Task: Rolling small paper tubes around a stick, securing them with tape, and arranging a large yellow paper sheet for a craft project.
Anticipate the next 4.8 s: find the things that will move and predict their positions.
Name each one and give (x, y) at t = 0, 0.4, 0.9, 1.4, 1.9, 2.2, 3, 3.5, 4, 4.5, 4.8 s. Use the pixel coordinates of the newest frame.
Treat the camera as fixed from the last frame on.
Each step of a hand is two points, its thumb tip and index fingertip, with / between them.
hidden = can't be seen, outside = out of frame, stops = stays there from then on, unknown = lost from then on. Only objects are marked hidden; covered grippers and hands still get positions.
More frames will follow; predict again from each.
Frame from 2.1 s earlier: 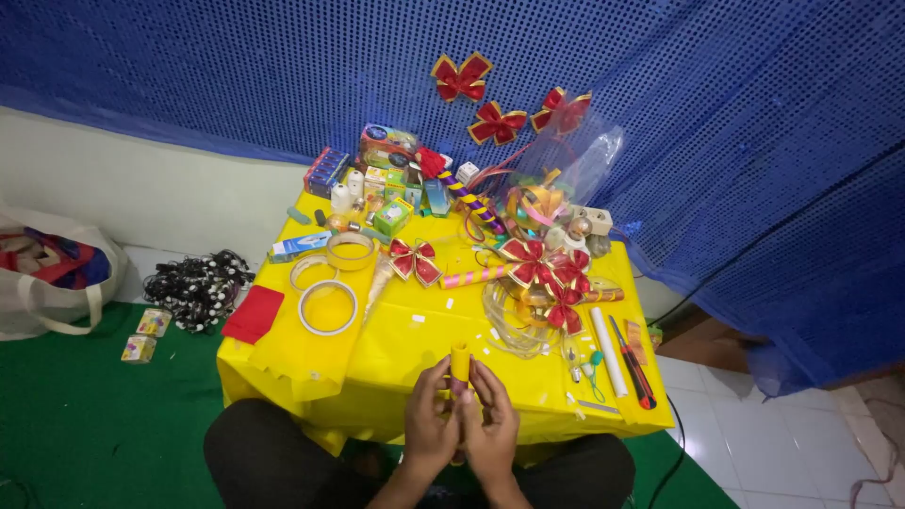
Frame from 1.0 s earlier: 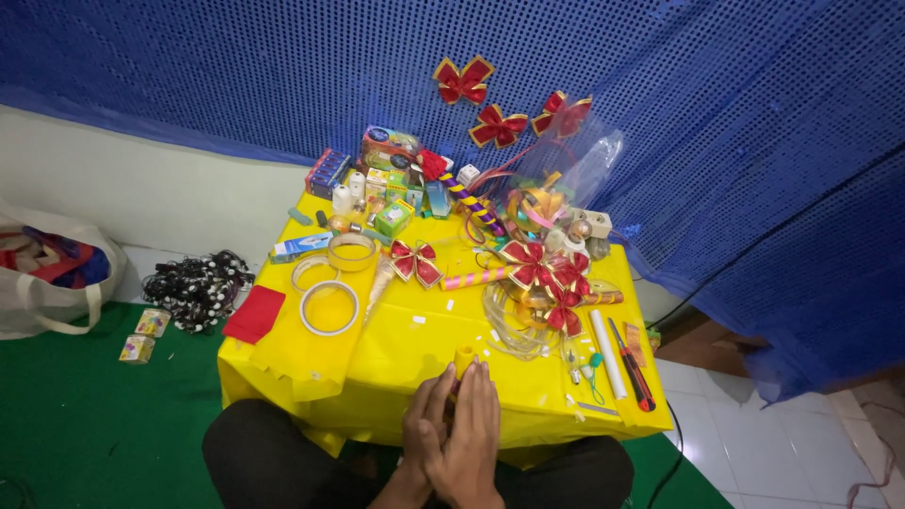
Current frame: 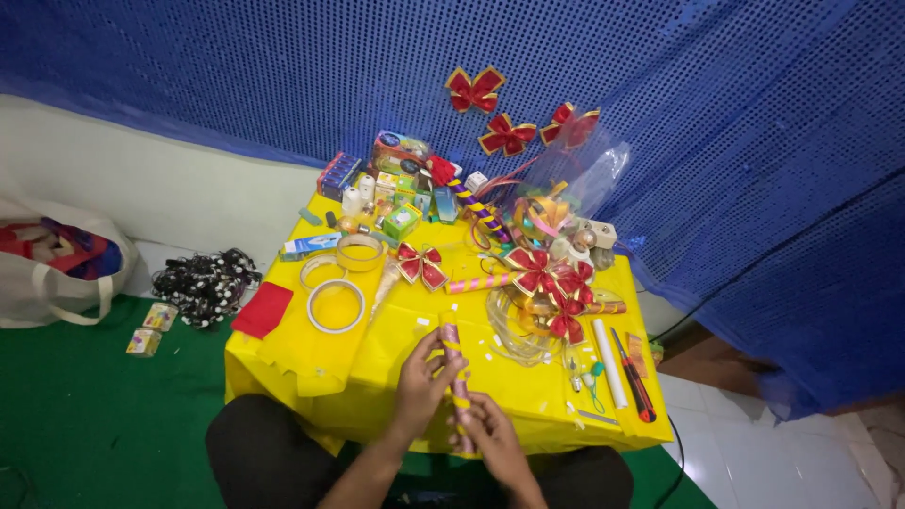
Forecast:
yellow tube with mauve spiral ribbon: (457, 379) (451, 339) (453, 350) (463, 341) (476, 342) (485, 344) (494, 343) (489, 347) (471, 303) (463, 305) (473, 317)
left hand: (464, 360)/(454, 330) (432, 323)/(438, 314) (428, 326)/(434, 329) (430, 326)/(432, 322) (437, 336)/(440, 331) (442, 337)/(443, 327) (446, 357)/(453, 336) (447, 357)/(452, 333) (424, 323)/(425, 315) (425, 329)/(418, 321) (449, 346)/(442, 332)
right hand: (462, 413)/(455, 398) (482, 369)/(475, 357) (479, 373)/(473, 366) (517, 359)/(503, 344) (538, 349)/(517, 341) (558, 351)/(526, 345) (550, 351)/(540, 345) (546, 347)/(534, 353) (543, 349)/(526, 333) (480, 337)/(483, 323) (468, 305)/(464, 314)

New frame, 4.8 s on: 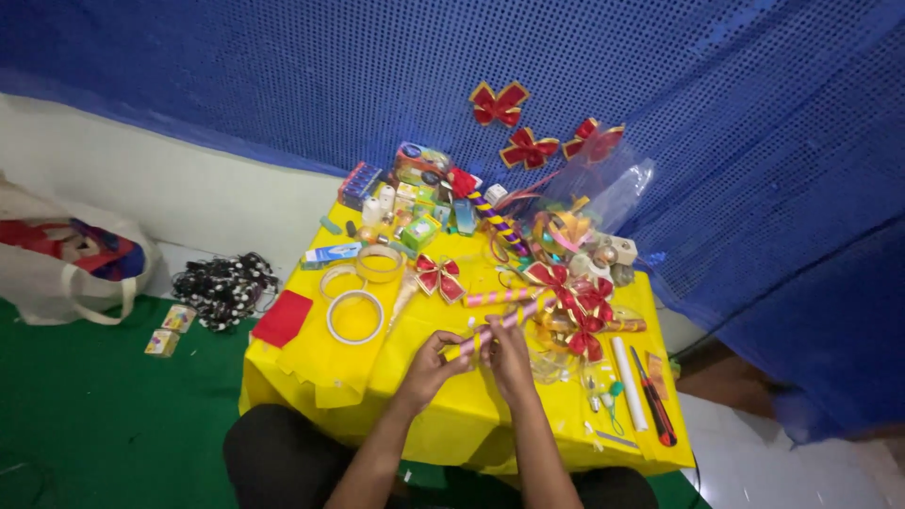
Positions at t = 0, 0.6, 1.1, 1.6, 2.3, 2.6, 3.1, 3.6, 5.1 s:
yellow tube with mauve spiral ribbon: (495, 331) (490, 313) (436, 343) (423, 341) (507, 378) (488, 357) (456, 327) (451, 329) (467, 335)
green lamp socket with wire: (615, 389) (615, 389) (615, 389) (615, 389) (615, 389) (615, 389) hidden hidden (522, 271)
left hand: (471, 360)/(463, 345) (470, 360)/(467, 345) (440, 385)/(433, 365) (440, 375)/(424, 345) (504, 397)/(494, 373) (496, 371)/(500, 360) (458, 336)/(463, 324) (453, 335)/(458, 321) (465, 353)/(472, 326)
right hand: (490, 319)/(486, 328) (481, 319)/(475, 317) (422, 343)/(434, 330) (468, 355)/(466, 351) (516, 352)/(501, 353) (511, 334)/(495, 343) (600, 362)/(610, 357) (611, 392)/(617, 388) (517, 280)/(530, 274)

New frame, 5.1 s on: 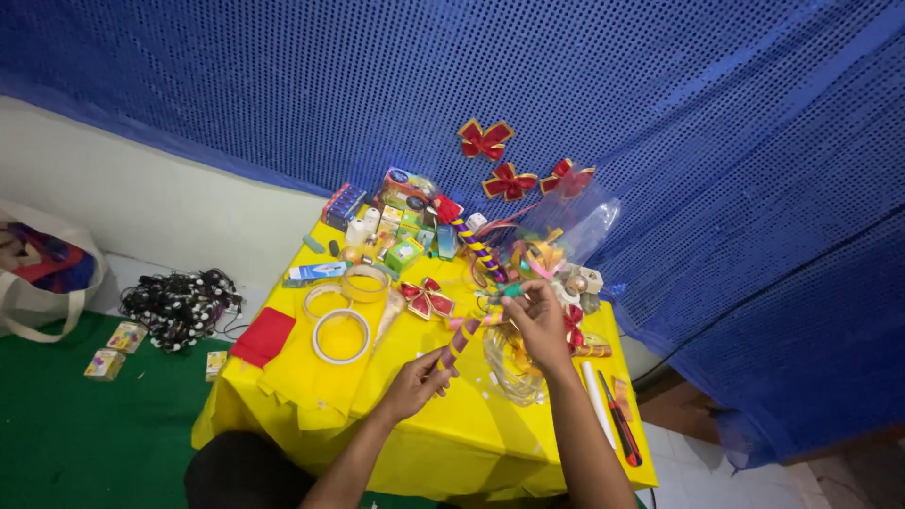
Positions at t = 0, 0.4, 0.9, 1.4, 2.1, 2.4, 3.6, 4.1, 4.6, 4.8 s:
green lamp socket with wire: (511, 291) (492, 295) (481, 309) (476, 307) (469, 300) (468, 297) (475, 320) stops
small clear light bulb: (569, 419) (569, 419) (569, 419) (569, 419) (569, 419) (557, 403) (487, 305) stops
right hand: (504, 300)/(517, 294) (487, 306)/(495, 299) (485, 311)/(488, 301) (467, 330)/(475, 295) (481, 342)/(512, 295) (563, 384)/(569, 374) (489, 305)/(498, 280) (488, 301)/(494, 276) (508, 301)/(499, 273) (490, 299)/(497, 277)

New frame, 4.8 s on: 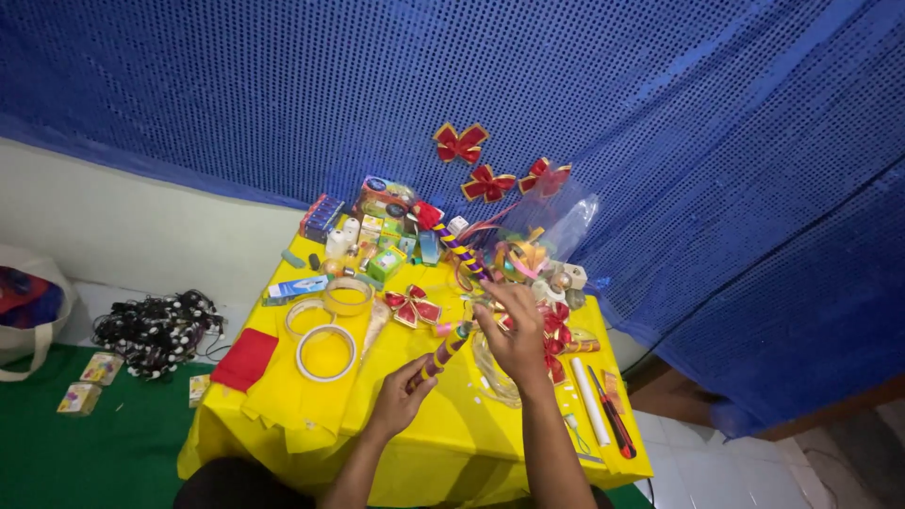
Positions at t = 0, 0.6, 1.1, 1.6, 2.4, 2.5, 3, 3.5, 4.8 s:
yellow tube with mauve spiral ribbon: (438, 359) (434, 361) (435, 359) (435, 358) (435, 360) (434, 362) (434, 360) (438, 365) (488, 404)
green lamp socket with wire: (462, 329) (459, 330) (453, 332) (456, 330) (459, 331) (457, 332) (456, 327) (443, 309) (455, 375)
small clear light bulb: (471, 314) (476, 312) (473, 315) (473, 314) (470, 316) (468, 319) (468, 313) (446, 293) (444, 362)
left hand: (433, 378)/(433, 354) (433, 378)/(433, 357) (436, 378)/(437, 353) (433, 379)/(432, 356) (433, 379)/(431, 352) (433, 380)/(431, 354) (433, 378)/(431, 353) (443, 380)/(445, 370) (419, 370)/(420, 344)
right hand: (475, 306)/(481, 283) (486, 306)/(477, 280) (468, 308)/(474, 284) (467, 311)/(472, 285) (466, 309)/(476, 288) (464, 311)/(470, 287) (474, 312)/(468, 286) (441, 349)/(443, 322) (479, 407)/(473, 382)

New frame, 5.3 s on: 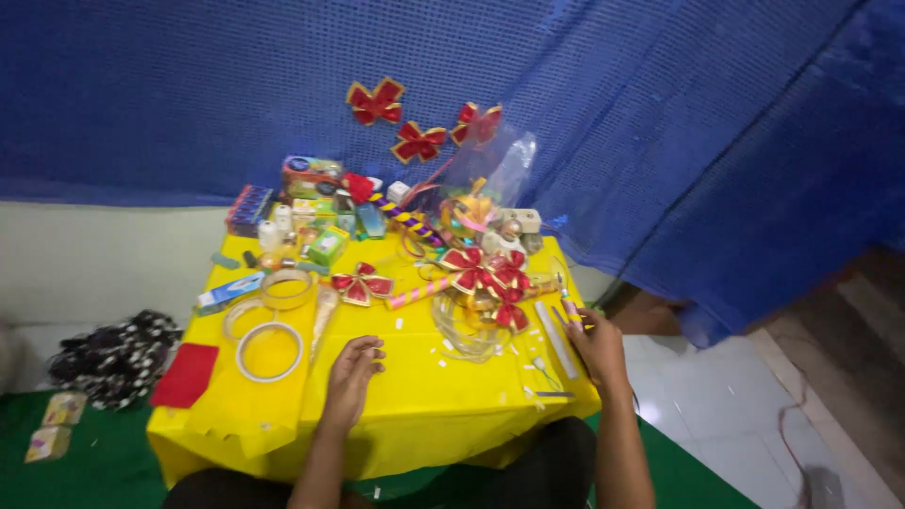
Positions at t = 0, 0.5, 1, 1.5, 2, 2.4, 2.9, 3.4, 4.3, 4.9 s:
yellow tube with mauve spiral ribbon: (578, 328) (585, 350) (582, 358) (585, 369) (572, 373) stops
green lamp socket with wire: (563, 291) (564, 308) (560, 319) (561, 320) (560, 321) (559, 321) (559, 321) hidden hidden hidden
small clear light bulb: (559, 277) (560, 296) (554, 307) (557, 309) (556, 309) (554, 309) (554, 309) hidden hidden hidden
pink and yellow striped wand with red bow: (434, 287) (434, 287) (434, 287) (434, 287) (434, 287) (434, 287) (440, 283) (495, 289) (544, 350) (552, 364)
left hand: (371, 351)/(375, 341) (371, 352)/(374, 343) (370, 352)/(374, 343) (370, 353)/(372, 342) (372, 352)/(375, 343) (371, 352)/(376, 344) (369, 351)/(374, 345) (384, 363)/(388, 351) (430, 435)/(439, 437) (390, 334)/(396, 333)
right hand: (567, 322)/(572, 312) (567, 326)/(574, 325) (567, 344)/(573, 335) (569, 340)/(576, 332) (558, 332)/(558, 325) (424, 310)/(405, 287) (422, 297)/(419, 290) (513, 314)/(502, 297) (561, 392)/(531, 369) (563, 386)/(549, 361)

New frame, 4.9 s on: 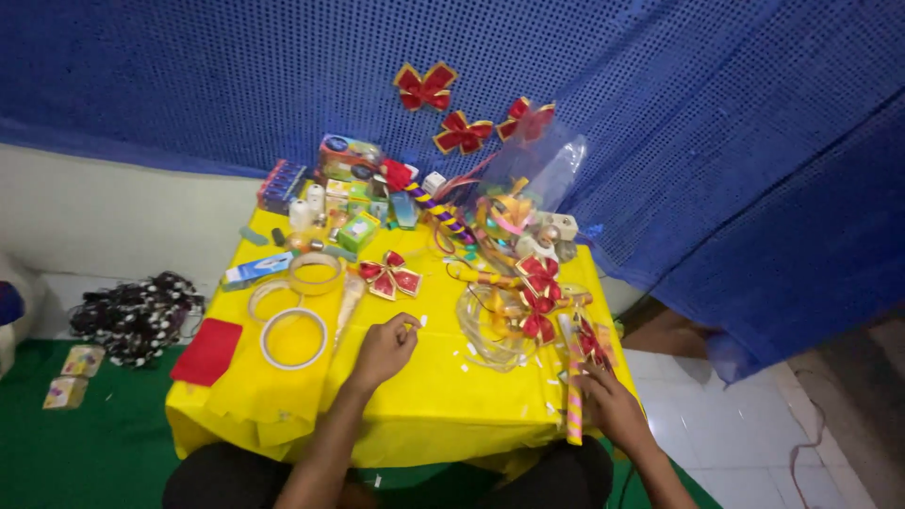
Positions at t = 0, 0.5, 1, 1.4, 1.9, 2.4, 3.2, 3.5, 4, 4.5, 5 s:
clear plastic bag of colorful ribbons: (523, 192) (523, 192) (524, 190) (520, 187) (577, 117) (557, 146) (551, 191) (552, 194) (557, 189) (534, 195) (533, 195)
right hand: (584, 405)/(573, 378) (587, 358)/(581, 354) (526, 229)/(566, 204) (536, 181)/(557, 170) (599, 120)/(622, 110) (585, 155)/(601, 150) (568, 201)/(577, 199) (572, 207)/(580, 203) (582, 191)/(594, 189) (558, 204)/(566, 198) (557, 202)/(574, 199)

